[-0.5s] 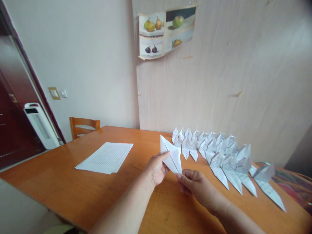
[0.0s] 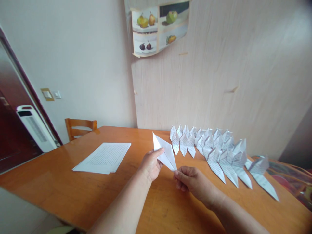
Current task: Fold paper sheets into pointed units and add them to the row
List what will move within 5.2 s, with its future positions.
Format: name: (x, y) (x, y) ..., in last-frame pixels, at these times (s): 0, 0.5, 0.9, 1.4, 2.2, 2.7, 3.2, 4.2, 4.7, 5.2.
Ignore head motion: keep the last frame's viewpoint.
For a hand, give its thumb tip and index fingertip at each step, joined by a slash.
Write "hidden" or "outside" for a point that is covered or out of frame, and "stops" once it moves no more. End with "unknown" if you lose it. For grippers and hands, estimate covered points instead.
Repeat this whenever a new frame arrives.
white diamond-shaped folded paper: (165, 152) (157, 148) (159, 149) (163, 152) (177, 169) (179, 165) (178, 166) (178, 182) (178, 186) (180, 186)
left hand: (166, 149)/(165, 148) (156, 145)/(155, 143) (157, 145)/(157, 143) (161, 147)/(162, 145) (181, 162)/(182, 161) (178, 158)/(180, 159) (179, 162)/(179, 162) (171, 175)/(176, 173) (168, 183)/(176, 186) (176, 195)/(177, 187)
right hand: (173, 171)/(177, 182) (174, 176)/(179, 185) (176, 170)/(179, 180) (177, 166)/(178, 176) (183, 160)/(187, 169) (185, 158)/(189, 168) (188, 156)/(187, 166) (187, 174)/(188, 176) (189, 183)/(184, 185) (190, 192)/(184, 189)

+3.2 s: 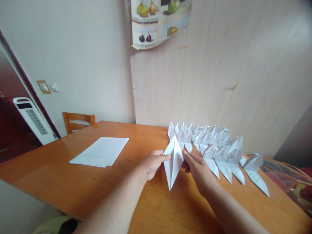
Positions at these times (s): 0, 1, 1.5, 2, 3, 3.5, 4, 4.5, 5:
white diamond-shaped folded paper: (173, 161) (173, 176) (173, 180) (174, 180) (174, 178) (175, 181) (174, 182) (174, 180) (175, 182)
left hand: (174, 157)/(175, 157) (166, 169)/(171, 167) (163, 178)/(171, 180) (170, 189)/(172, 181) (168, 188)/(171, 184) (170, 182)/(171, 183) (168, 183)/(172, 184) (168, 186)/(172, 184) (170, 182)/(171, 184)
right hand: (183, 151)/(182, 161) (182, 169)/(183, 171) (184, 178)/(178, 179) (184, 187)/(179, 184) (183, 184)/(177, 185) (181, 181)/(176, 184) (182, 188)/(175, 185) stops

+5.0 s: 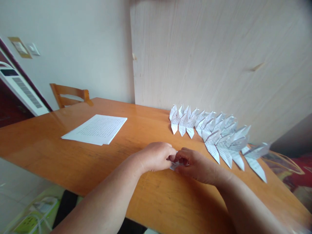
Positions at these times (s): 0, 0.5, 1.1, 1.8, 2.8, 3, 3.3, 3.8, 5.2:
white diamond-shaped folded paper: (174, 164) (172, 161) (173, 166) (173, 162) (173, 161) (174, 160) (173, 159) stops
left hand: (170, 164)/(171, 166) (166, 167)/(168, 167) (168, 164)/(170, 165) (168, 165)/(170, 167) (165, 163)/(168, 162) (165, 159)/(169, 158) (166, 154)/(170, 152) (161, 155)/(167, 150) (165, 162)/(167, 163)
right hand: (180, 168)/(175, 166) (179, 168)/(172, 168) (179, 165)/(172, 166) (180, 167)/(177, 168) (179, 163)/(178, 166) (180, 156)/(179, 160) (181, 154)/(177, 150) (182, 158)/(178, 155) (181, 167)/(177, 166)

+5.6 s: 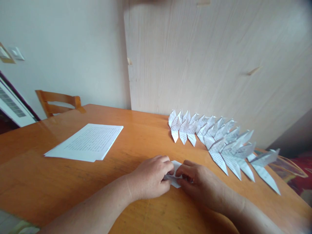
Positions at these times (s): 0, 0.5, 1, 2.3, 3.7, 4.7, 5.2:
white diamond-shaped folded paper: (175, 174) (175, 174) (176, 174) (176, 174) (176, 175) (178, 175) (181, 175)
left hand: (167, 180)/(171, 179) (167, 177)/(169, 180) (173, 175)/(170, 181) (166, 181)/(171, 182) unknown
right hand: (182, 180)/(179, 184) (183, 181)/(180, 186) (182, 176)/(182, 181) (183, 180)/(181, 184) (182, 176)/(186, 181) (182, 176)/(189, 178) (187, 177)/(197, 178)

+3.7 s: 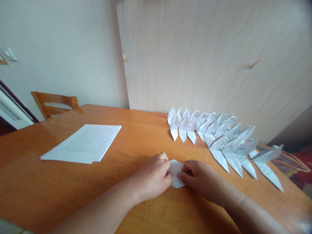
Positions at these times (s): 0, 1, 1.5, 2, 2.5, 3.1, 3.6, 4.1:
white diamond-shaped folded paper: (175, 174) (178, 175) (181, 175) (183, 174) (176, 174) (171, 174) stops
right hand: (182, 175)/(186, 180) (182, 175)/(189, 177) (188, 176)/(198, 177) (195, 170)/(201, 173) (181, 176)/(182, 178) (180, 178)/(182, 177) (177, 178)/(182, 176) (178, 180)/(181, 177)

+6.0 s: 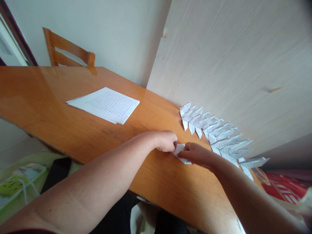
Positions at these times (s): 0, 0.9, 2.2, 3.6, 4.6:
white diamond-shaped folded paper: (180, 151) (180, 152) (182, 152) (186, 153) (187, 154)
left hand: (171, 152)/(172, 154) (172, 153)/(170, 154) (184, 156)/(175, 150) (181, 155)/(174, 150) (180, 153)/(180, 151)

